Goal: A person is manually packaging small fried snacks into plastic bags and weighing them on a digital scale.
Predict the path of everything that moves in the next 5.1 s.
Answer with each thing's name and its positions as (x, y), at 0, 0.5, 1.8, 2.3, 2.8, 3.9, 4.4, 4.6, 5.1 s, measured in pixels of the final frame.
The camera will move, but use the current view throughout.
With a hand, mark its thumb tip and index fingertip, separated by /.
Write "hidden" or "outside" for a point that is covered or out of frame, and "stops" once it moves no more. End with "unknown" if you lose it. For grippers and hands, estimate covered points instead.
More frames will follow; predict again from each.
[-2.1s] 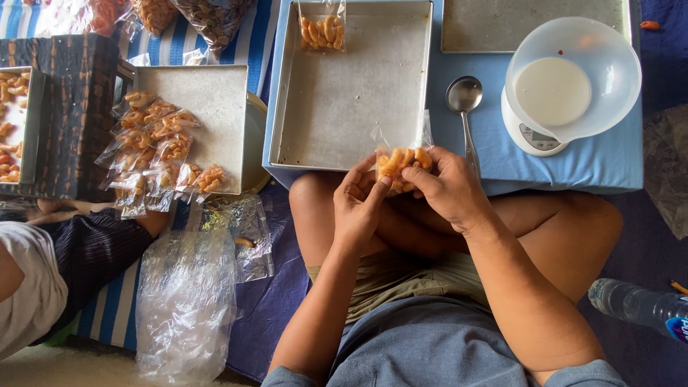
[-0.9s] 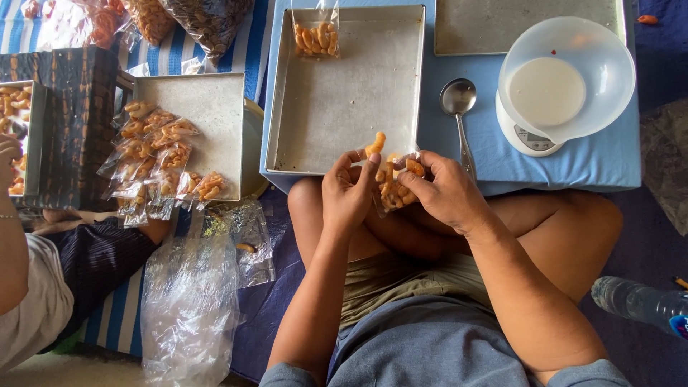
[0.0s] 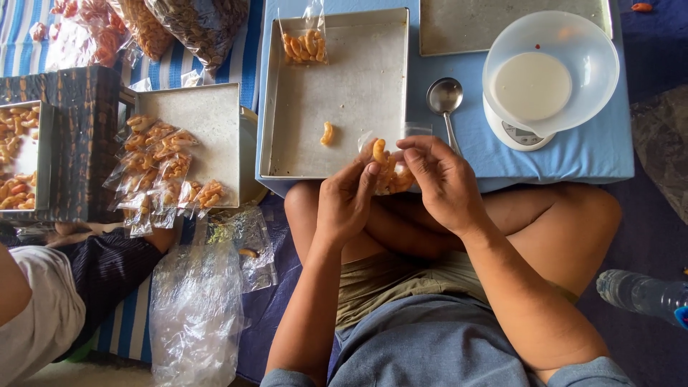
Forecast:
small clear bag of fried snacks: (391, 170) (395, 183) (558, 58) stops
left hand: (376, 165)/(376, 144) (393, 182)/(355, 140) (319, 189)/(311, 175) (324, 183)/(322, 177) (329, 189)/(319, 178) (336, 313)/(280, 276) (324, 314)/(305, 283) (315, 297)/(297, 275) (284, 286)/(299, 286)
right hand: (405, 151)/(396, 144) (395, 157)/(399, 139) (616, 33)/(628, 3) (685, 127)/outside (610, 242)/(622, 230) unknown

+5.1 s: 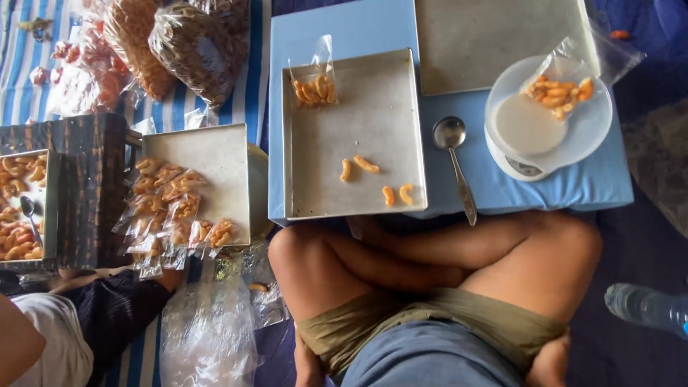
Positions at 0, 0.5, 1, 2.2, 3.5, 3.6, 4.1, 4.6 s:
small clear bag of fried snacks: (559, 90) (559, 90) (559, 90) (392, 87) (317, 93) stops
small clear bag of fried snacks: (177, 235) (177, 235) (177, 235) (177, 235) (177, 235) (174, 237) (167, 244) (236, 217)
left hand: (297, 321)/(310, 319) (316, 262)/(294, 240) (318, 259)/(300, 243) (317, 246)/(306, 233) (172, 253)/(175, 259) (173, 258)/(170, 262) (161, 262)/(155, 263) (202, 217)/(205, 222)
right hand: (572, 333)/(554, 345) (569, 250)/(607, 248) (578, 236)/(598, 230) (414, 50)/(419, 42) (400, 149)/(426, 112) (411, 156)/(434, 123) (421, 174)/(433, 152) (388, 200)/(392, 186)

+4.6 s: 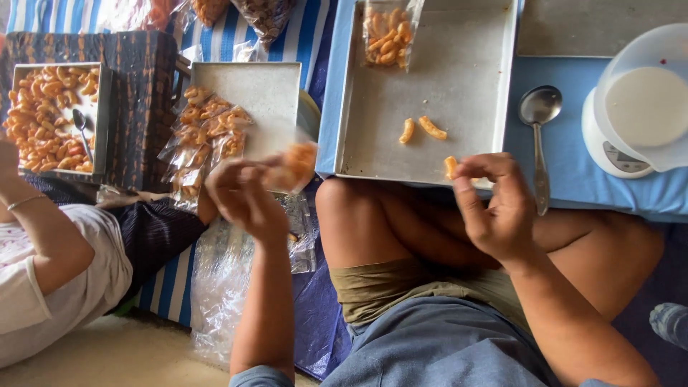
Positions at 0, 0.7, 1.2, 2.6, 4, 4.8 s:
small clear bag of fried snacks: (288, 167) (670, 101) (659, 77) (659, 77) (667, 75) (521, 261)
left hand: (256, 162)/(257, 167) (466, 222)/(473, 199) (427, 240)/(437, 233) (429, 241)/(444, 237) (429, 242)/(441, 238) (454, 276)/(452, 241)
right hand: (459, 176)/(468, 161) outside outside outside outside (563, 241)/(567, 235)

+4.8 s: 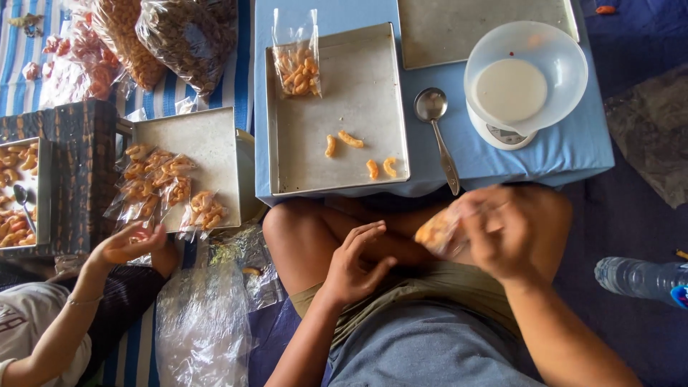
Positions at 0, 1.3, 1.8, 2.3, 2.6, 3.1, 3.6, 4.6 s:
small clear bag of fried snacks: (443, 231) (404, 226) (352, 181) (345, 176) (347, 176) (346, 176) (356, 182) (367, 196)
left hand: (393, 259)/(384, 227) (399, 243)/(379, 209) (337, 192)/(334, 176) (334, 187)/(334, 179) (336, 188)/(338, 177) (338, 183)/(337, 174) (346, 187)/(348, 181) (361, 194)/(364, 190)
right hand: (464, 202)/(467, 197) (409, 243)/(406, 218) (349, 184)/(348, 174) (352, 181)/(353, 168) (348, 170)/(356, 168) (349, 172)/(355, 172) (355, 173)/(363, 182) (367, 157)/(371, 175)

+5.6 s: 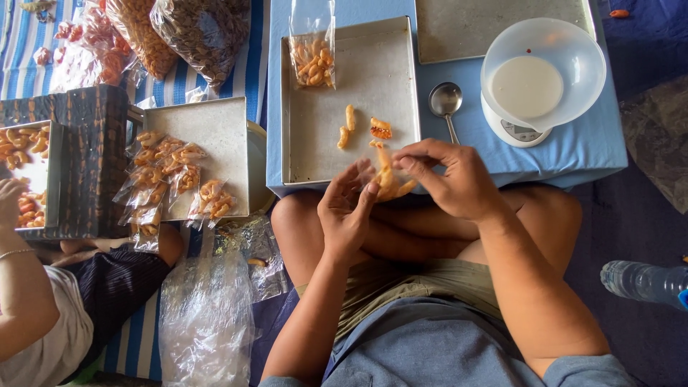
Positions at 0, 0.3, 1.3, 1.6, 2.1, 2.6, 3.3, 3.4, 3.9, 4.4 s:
small clear bag of fried snacks: (388, 180) (498, 87) (531, 57) (531, 57) (528, 56) (422, 56) (311, 78) (308, 77) (313, 83) (313, 83)
left hand: (373, 184)/(360, 164) (346, 205)/(341, 194) (311, 221)/(303, 213) (311, 222)/(303, 214) (315, 221)/(308, 212) (321, 221)/(318, 215) (318, 220)/(319, 219) (319, 219)/(321, 218) (299, 223)/(297, 217) (213, 223)/(216, 225)
right hand: (402, 156)/(396, 152) (552, 67)/(543, 60) outside outside (571, 36)/(588, 24) outside/(431, 3) (304, 100)/(333, 28) (303, 100)/(330, 24) (362, 157)/(369, 135) (414, 249)/(407, 231)

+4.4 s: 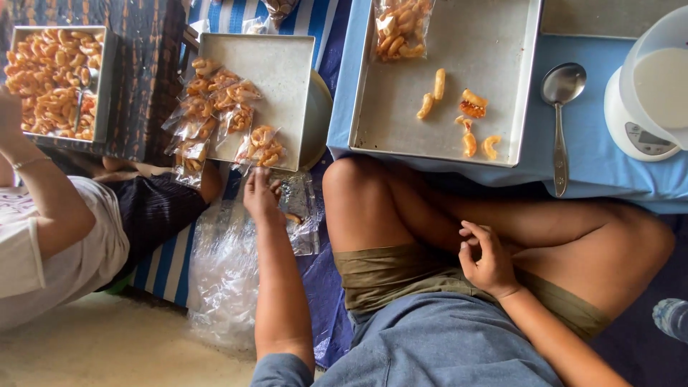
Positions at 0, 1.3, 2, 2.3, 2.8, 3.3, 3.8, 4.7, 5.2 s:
small clear bag of fried snacks: (190, 158) (190, 158) (194, 147) (198, 148) (201, 157) (377, 239) (532, 270) (685, 187) outside
left hand: (258, 169)/(260, 171) (191, 176)/(204, 181) (195, 143)/(198, 166) (196, 146)/(199, 155) (189, 165)/(198, 169) (348, 246)/(346, 242) (504, 271)/(491, 263) (438, 204)/(439, 191) (404, 191)/(403, 189)
right hand: (467, 241)/(465, 221) (470, 232)/(468, 210) (469, 235)/(467, 213) (468, 235)/(464, 215) (467, 231)/(460, 216) (461, 237)/(451, 225) (500, 278)/(494, 247) outside outside

